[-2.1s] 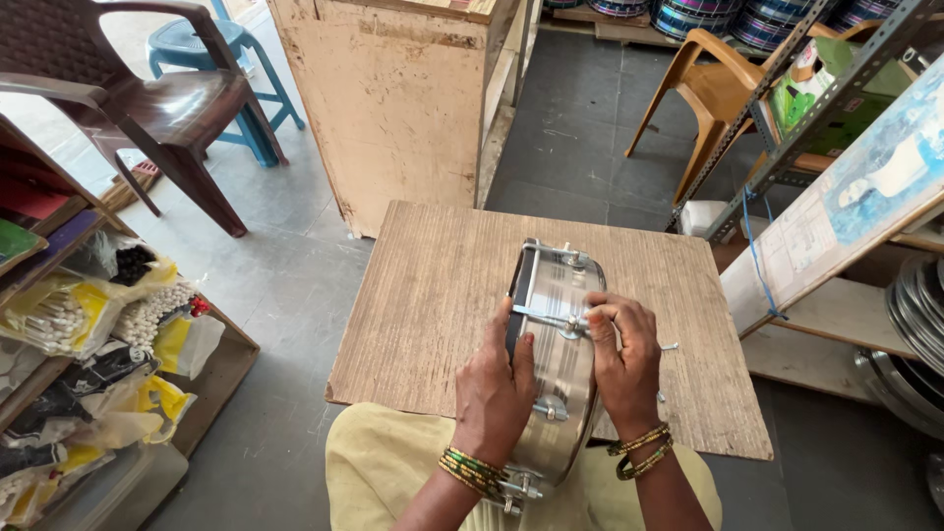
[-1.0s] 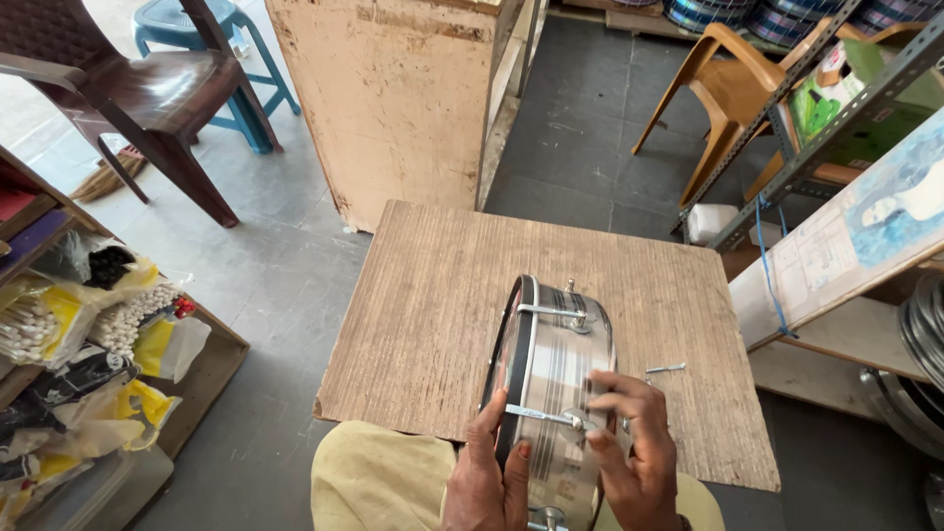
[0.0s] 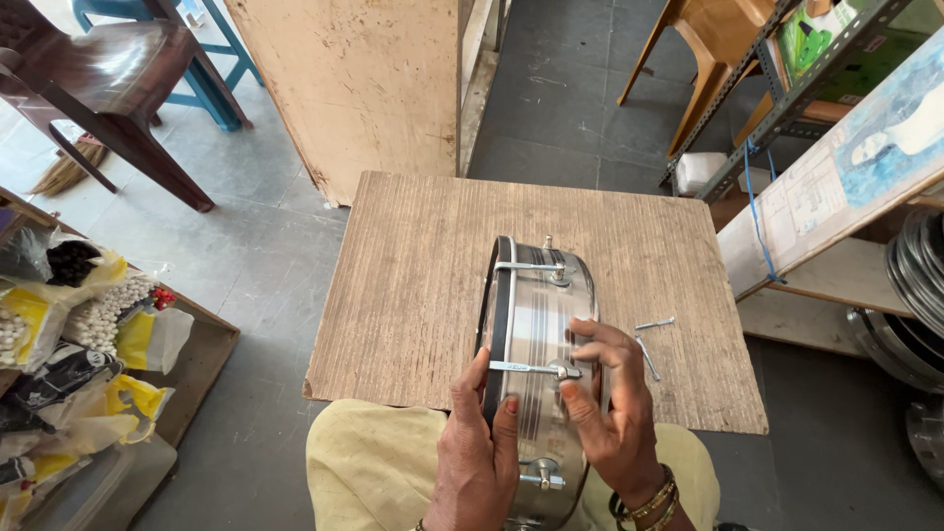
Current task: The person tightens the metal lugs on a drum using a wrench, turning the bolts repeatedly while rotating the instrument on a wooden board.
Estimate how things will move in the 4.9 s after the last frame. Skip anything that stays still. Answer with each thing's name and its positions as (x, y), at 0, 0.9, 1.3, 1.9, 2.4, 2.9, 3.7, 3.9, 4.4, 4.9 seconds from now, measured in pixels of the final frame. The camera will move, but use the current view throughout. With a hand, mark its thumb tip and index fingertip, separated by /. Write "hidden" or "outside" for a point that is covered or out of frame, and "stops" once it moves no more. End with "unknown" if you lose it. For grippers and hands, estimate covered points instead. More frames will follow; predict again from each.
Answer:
steel drum: (537, 376) (533, 386) (537, 403) (534, 383) (541, 387) (541, 388) (526, 373) (523, 383) (541, 375) (518, 357)
left hand: (509, 397)/(479, 349) (504, 394)/(475, 346) (500, 378)/(472, 330) (529, 275)/(512, 238) (535, 258)/(529, 235) (528, 258)/(521, 231) (501, 253)/(458, 229) (491, 271)/(450, 245) (481, 433)/(451, 362) (478, 415)/(447, 369)
right hand: (570, 379)/(579, 357) (559, 368)/(563, 356) (569, 364)/(573, 352) (569, 434)/(579, 405) (558, 446)/(579, 425) (566, 440)/(572, 423) (577, 417)/(548, 416) (547, 419)/(518, 427) (567, 357)/(528, 357) (568, 329)/(547, 318)

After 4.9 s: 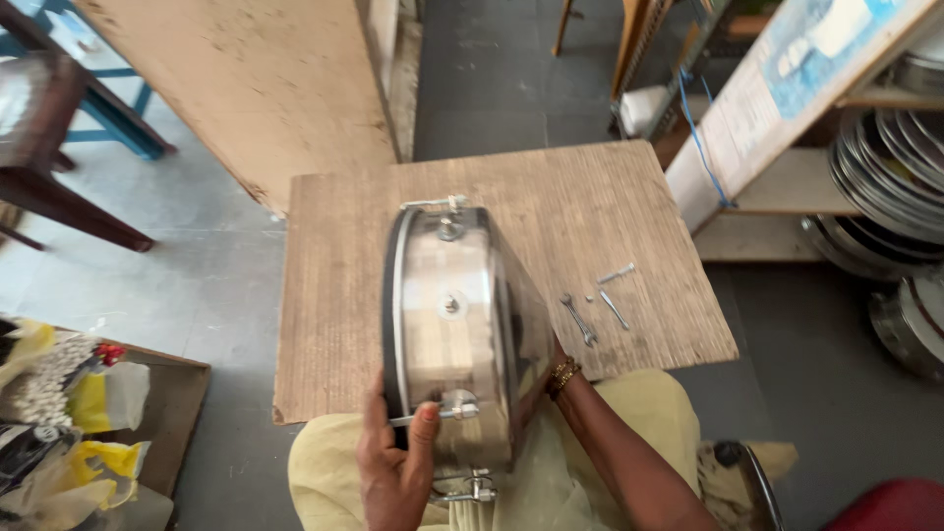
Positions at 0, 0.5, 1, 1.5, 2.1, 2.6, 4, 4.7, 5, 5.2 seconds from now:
steel drum: (460, 339) (467, 340) (453, 348) (458, 343) (461, 347) (448, 356) (433, 378) (459, 351) (468, 349) (475, 347)
hooked metal tension rod: (615, 274) (615, 274) (611, 275) (612, 278) (614, 285) (474, 303) (331, 344) (418, 321) (435, 309) (436, 307)
left hand: (428, 406)/(392, 366) (410, 402)/(384, 364) (390, 417)/(359, 384) (396, 417)/(369, 381) (405, 398)/(373, 349) (403, 364)/(367, 318) (396, 366)/(346, 317) (411, 340)/(373, 289) (413, 334)/(377, 287) (412, 331)/(366, 284)
right hand: (523, 298)/(503, 291) (620, 318)/(619, 313) (616, 281)/(617, 276) (619, 284)/(618, 266) (622, 300)/(610, 281) (517, 304)/(517, 204) (414, 310)/(407, 289) (604, 271)/(606, 261) (599, 309)/(598, 301) (590, 312)/(592, 315)

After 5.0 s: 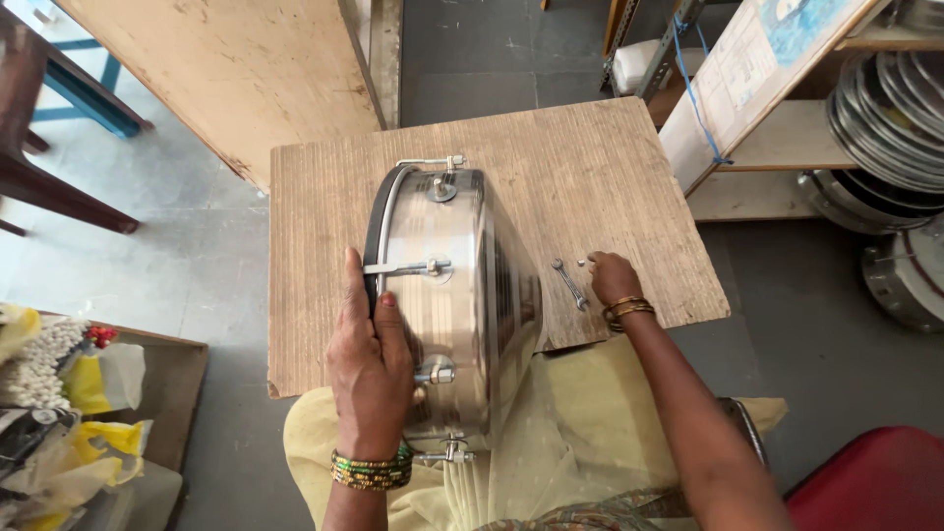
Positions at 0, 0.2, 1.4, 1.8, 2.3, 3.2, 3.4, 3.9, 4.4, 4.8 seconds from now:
hooked metal tension rod: (403, 268) (399, 271) (439, 277) (438, 277) (440, 277) (435, 284) (435, 284) (441, 285) (446, 286) (449, 286)
small metal nut: (581, 263) (574, 263) (493, 268) (486, 272) (487, 272) hidden hidden hidden hidden hidden
left hand: (387, 297)/(347, 249) (385, 294)/(333, 246) (416, 316)/(372, 264) (416, 315)/(375, 262) (415, 313)/(375, 261) (413, 319)/(376, 268) (412, 320)/(375, 270) (419, 320)/(380, 270) (424, 320)/(382, 267) (426, 324)/(387, 271)
right hand: (591, 265)/(590, 256) (582, 268)/(584, 271) (488, 280)/(490, 257) (483, 281)/(489, 262) (487, 271)/(486, 259) (476, 286)/(482, 269) (474, 282)/(480, 265) (479, 276)/(488, 266) stops

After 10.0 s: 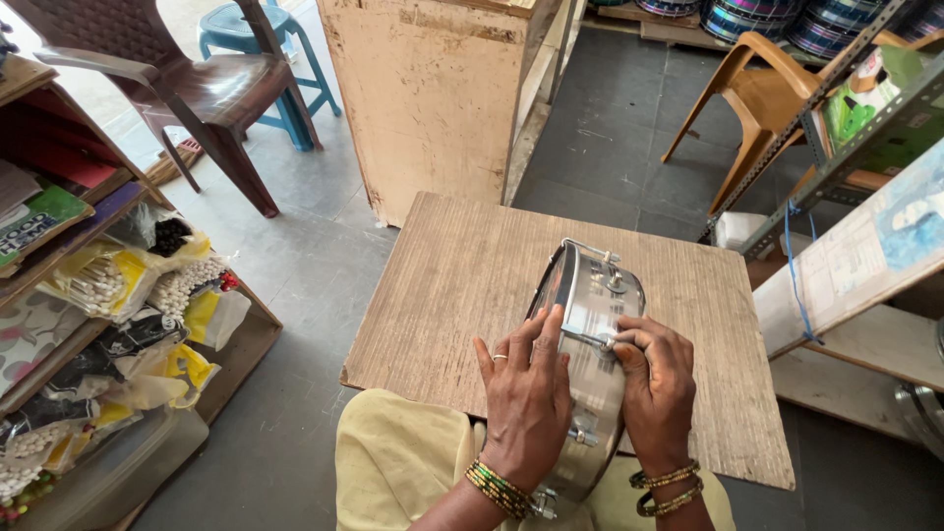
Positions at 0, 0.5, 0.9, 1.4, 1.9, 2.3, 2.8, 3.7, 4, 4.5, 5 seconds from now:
steel drum: (590, 369) (588, 373) (584, 378) (581, 374) (560, 383) (531, 387) (495, 395) (570, 358) (569, 353) (572, 353) (562, 357)
hooked metal tension rod: (588, 339) (579, 340) (573, 345) (565, 346) (567, 360) (510, 360) (445, 420) (536, 425) (532, 421) (539, 409) (541, 408)
hooked metal tension rod: hidden hidden hidden (676, 393) (676, 393) (676, 393) (676, 393) (676, 393) (677, 391) (685, 344) (591, 331)
left hand: (562, 361)/(554, 306) (560, 368)/(533, 312) (553, 368)/(526, 316) (547, 371)/(519, 320) (555, 306)/(520, 265) (507, 305)/(491, 268) (441, 352)/(432, 331) (520, 356)/(504, 329) (521, 353)/(505, 326) (527, 345)/(513, 315) (529, 342)/(515, 311)
right hand: (616, 343)/(621, 339) (611, 356)/(617, 342) (602, 358)/(608, 342) (595, 359)/(598, 345) (599, 368)/(599, 350) (595, 412)/(576, 415) (571, 415)/(550, 417) (654, 400)/(651, 393) (681, 417)/(681, 419) (710, 361)/(702, 352) (616, 333)/(618, 312)

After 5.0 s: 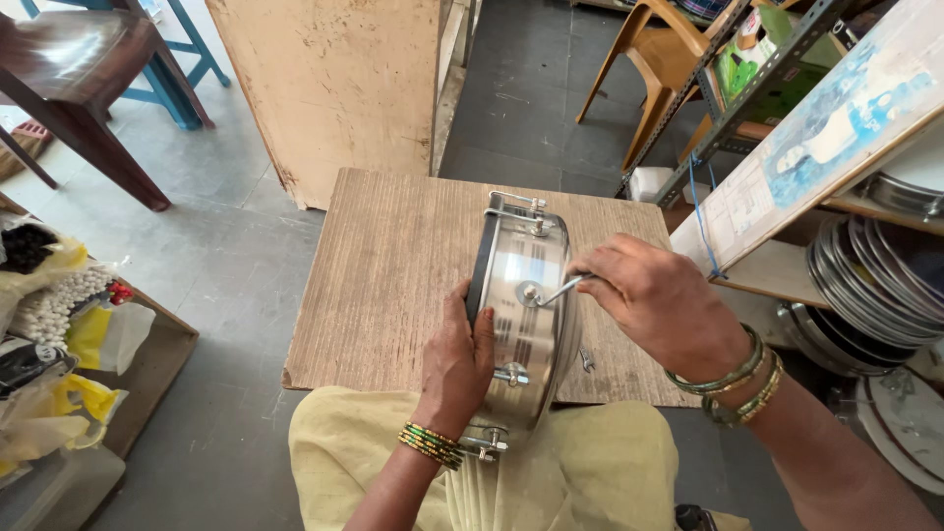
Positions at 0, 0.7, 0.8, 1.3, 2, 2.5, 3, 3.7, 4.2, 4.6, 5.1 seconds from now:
steel drum: (521, 322) (517, 322) (515, 323) (520, 321) (520, 325) (521, 318) (522, 318) (537, 317) (538, 323) (547, 322) (549, 321)
hooked metal tension rod: (506, 375) (504, 377) (504, 376) (507, 378) (510, 377) (509, 374) (511, 371) (536, 380) (548, 386) stops
hooked metal tension rod: (562, 291) (517, 277) (521, 275) (569, 294) (502, 285) (511, 282) (511, 281) (535, 291) (552, 295) (558, 293) (551, 290)
left hand: (486, 311)/(469, 281) (484, 311)/(464, 281) (483, 312)/(463, 281) (488, 315)/(468, 283) (491, 313)/(461, 269) (489, 308)/(460, 259) (489, 303)/(464, 255) (514, 312)/(484, 261) (530, 317)/(500, 263) stops
right hand: (577, 290)/(577, 269) (519, 258)/(513, 256) (536, 259)/(532, 249) (585, 303)/(601, 288) (532, 298)/(538, 285) (546, 306)/(554, 288) (550, 286)/(550, 271) (571, 295)/(574, 289) (586, 296)/(587, 288) (592, 308)/(589, 298) (580, 298)/(579, 294)

